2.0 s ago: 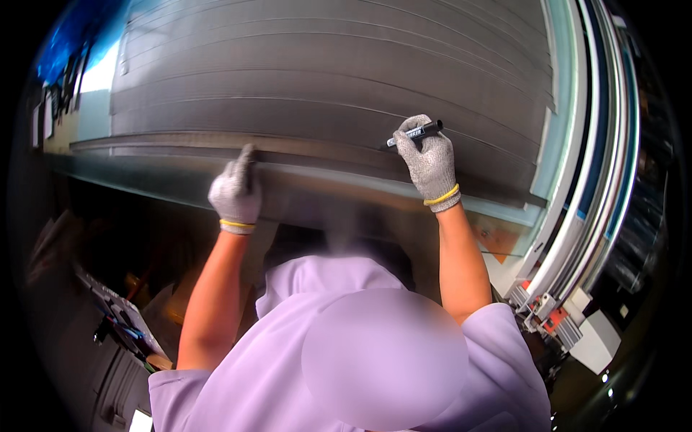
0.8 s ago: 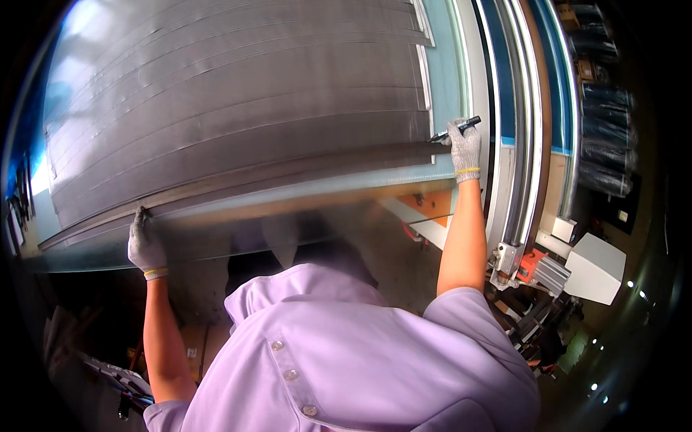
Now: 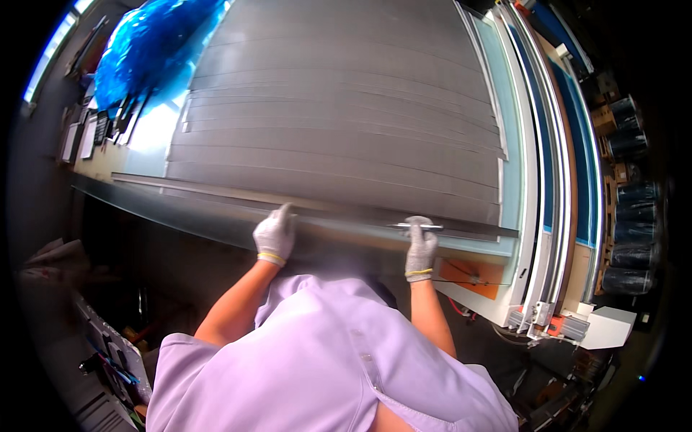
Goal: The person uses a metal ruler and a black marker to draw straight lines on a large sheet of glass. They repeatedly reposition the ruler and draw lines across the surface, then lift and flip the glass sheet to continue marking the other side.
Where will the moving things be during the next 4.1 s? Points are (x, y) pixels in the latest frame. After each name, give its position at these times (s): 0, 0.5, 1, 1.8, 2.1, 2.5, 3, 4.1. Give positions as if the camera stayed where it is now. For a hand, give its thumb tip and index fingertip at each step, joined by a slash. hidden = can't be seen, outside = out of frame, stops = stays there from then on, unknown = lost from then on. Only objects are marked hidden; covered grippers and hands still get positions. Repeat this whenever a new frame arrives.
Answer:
black marker: (419, 226) (225, 212) (236, 218) (208, 186) (206, 206) (178, 104) (198, 75) (188, 105)
long metal ruler: (319, 208) (231, 201) (236, 197) (261, 203) (255, 221) (251, 228) stops
left hand: (291, 216)/(291, 204) (181, 195)/(243, 199) (221, 217)/(239, 203) (201, 191)/(197, 190) (196, 212)/(196, 210) (185, 113)/(188, 114) (208, 74)/(208, 84) (197, 106)/(200, 114)
right hand: (413, 221)/(410, 221) (211, 218)/(219, 211) (221, 226)/(226, 216) (315, 212)/(319, 209) (307, 233)/(313, 230) (322, 219)/(332, 204) stops

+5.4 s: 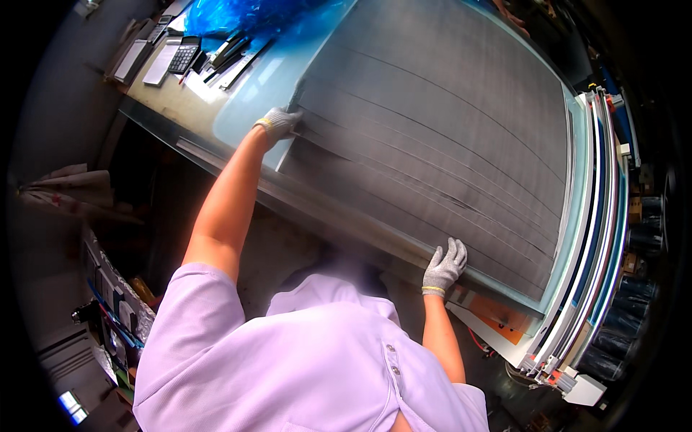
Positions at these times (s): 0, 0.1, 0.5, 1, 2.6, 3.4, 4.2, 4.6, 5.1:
black marker: (293, 99) (291, 99) (288, 134) (370, 138) (291, 137) (277, 93) (291, 90) (220, 71) (217, 69)
stack of large gray sheets: (438, 135) (439, 135) (441, 131) (454, 130) (406, 139) (405, 121) (402, 115) (436, 135) (436, 135)
left hand: (304, 110)/(301, 117) (299, 111)/(295, 119) (300, 135)/(306, 141) (386, 146)/(379, 157) (291, 152)/(282, 148) (287, 104)/(273, 112) (298, 107)/(284, 104) (237, 77)/(229, 73) (240, 77)/(227, 75)

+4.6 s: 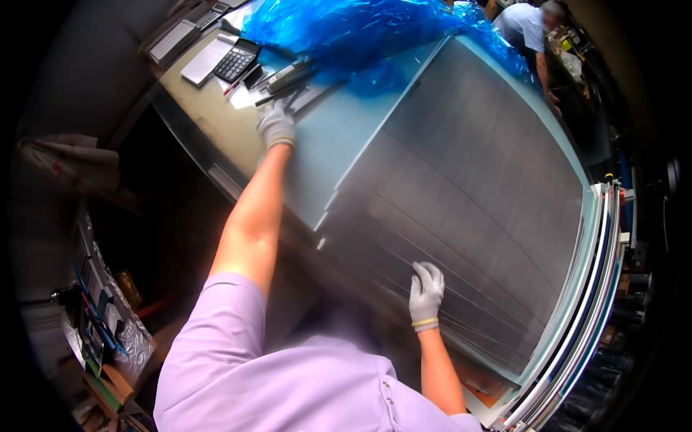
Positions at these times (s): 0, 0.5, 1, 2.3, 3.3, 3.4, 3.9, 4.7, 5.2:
stack of large gray sheets: (460, 200) (460, 200) (460, 200) (521, 278) (506, 255) (511, 259) (507, 235) (512, 249) (508, 238)
left hand: (290, 110)/(282, 101) (296, 111)/(281, 103) (400, 259)/(390, 266) (437, 290)/(433, 277) (433, 297)/(437, 274) (436, 297)/(440, 274) (453, 298)/(456, 276) (455, 300)/(459, 281) unknown
right hand: (412, 277)/(413, 264) (418, 291)/(426, 288) (466, 334)/(464, 341) (545, 333)/(538, 328) (536, 322)/(534, 322) (543, 323)/(540, 322) (539, 311)/(543, 307) (541, 312)/(547, 305) (550, 297)/(555, 288)

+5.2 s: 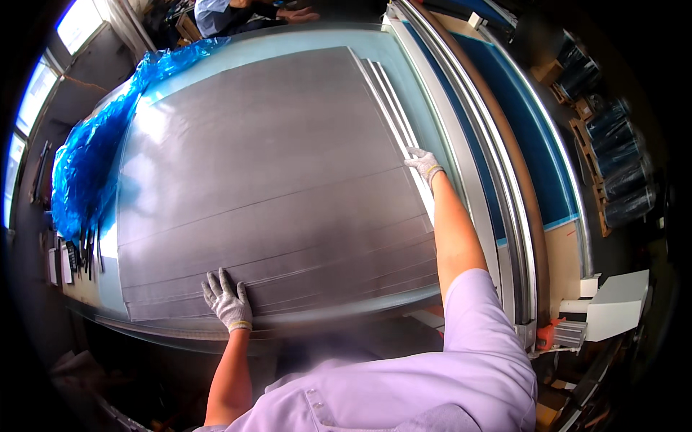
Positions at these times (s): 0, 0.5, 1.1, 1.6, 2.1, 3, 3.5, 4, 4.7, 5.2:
stack of large gray sheets: (272, 178) (276, 179) (272, 177) (272, 180) (308, 162) (349, 127) (338, 145) (318, 144) (279, 157) (280, 145)
right hand: (404, 163)/(405, 147) (404, 158)/(408, 151) (404, 165)/(411, 163) (429, 195)/(434, 189) (460, 200)/(465, 198) (316, 253)/(319, 253) (330, 271)/(322, 261) (452, 277)/(432, 266) (330, 267)/(320, 265) (308, 240)/(320, 240)

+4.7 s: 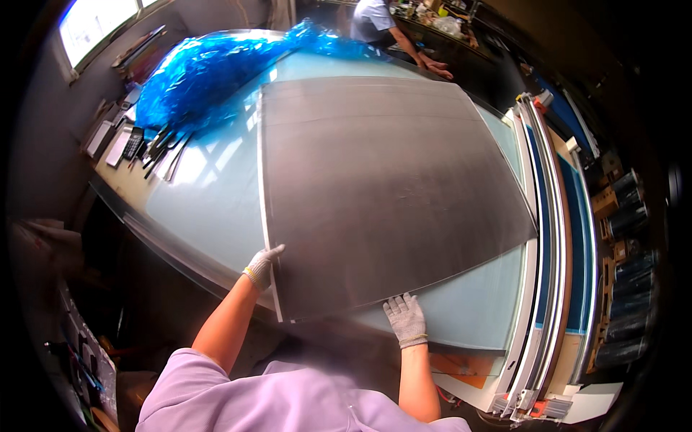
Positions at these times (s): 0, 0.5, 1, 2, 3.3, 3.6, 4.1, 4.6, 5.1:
long metal ruler: (283, 322) (283, 322) (283, 322) (283, 322) (308, 305) (278, 259) (275, 251) (283, 257) (292, 260)
stack of large gray sheets: (384, 184) (389, 174) (377, 175) (366, 218) (361, 223) (361, 223) (359, 210) (360, 217) (346, 233)
left hand: (284, 244)/(291, 246) (293, 235)/(294, 235) (271, 241)/(273, 240) (217, 219)/(217, 219) (234, 270)/(231, 265) (182, 237)/(179, 236) (194, 225)/(200, 237) (251, 263)/(250, 270) (229, 288)/(230, 291)
right hand: (418, 295)/(403, 291) (406, 266)/(408, 271) (437, 252)/(428, 250) (364, 296)/(357, 294) (356, 318)/(361, 318) (368, 285)/(378, 292) (375, 276)/(386, 283) (373, 295)/(374, 279) (378, 292)/(377, 279)

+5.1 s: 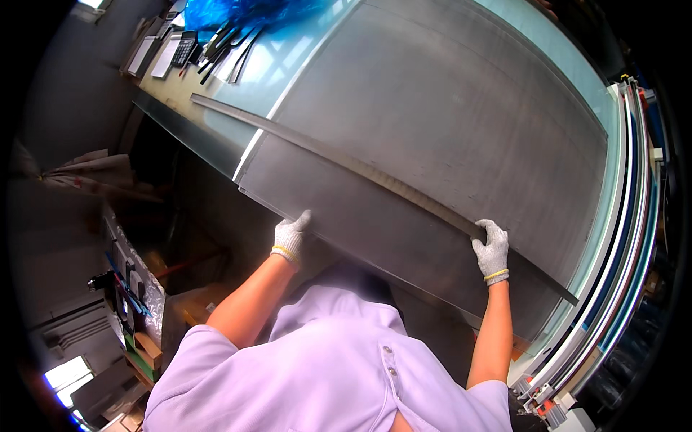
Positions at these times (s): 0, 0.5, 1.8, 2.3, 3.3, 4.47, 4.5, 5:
long metal ruler: (389, 184) (389, 176) (441, 227) (437, 228) (412, 213) (376, 183) (379, 184) (436, 232)
stack of large gray sheets: (432, 151) (432, 172) stops
left hand: (307, 210)/(307, 211) (375, 177)/(380, 162) (319, 139)/(323, 134) (319, 140)/(325, 135) (334, 148)/(338, 141) (342, 148)/(347, 142) (343, 147)/(348, 142) (323, 141)/(327, 137)
right hand: (475, 240)/(478, 226) (491, 232)/(496, 224) (496, 240)/(501, 240) (495, 243)/(500, 242) (501, 246)/(505, 245) (500, 246)/(505, 245) (500, 247)/(505, 246) (494, 242)/(499, 242)

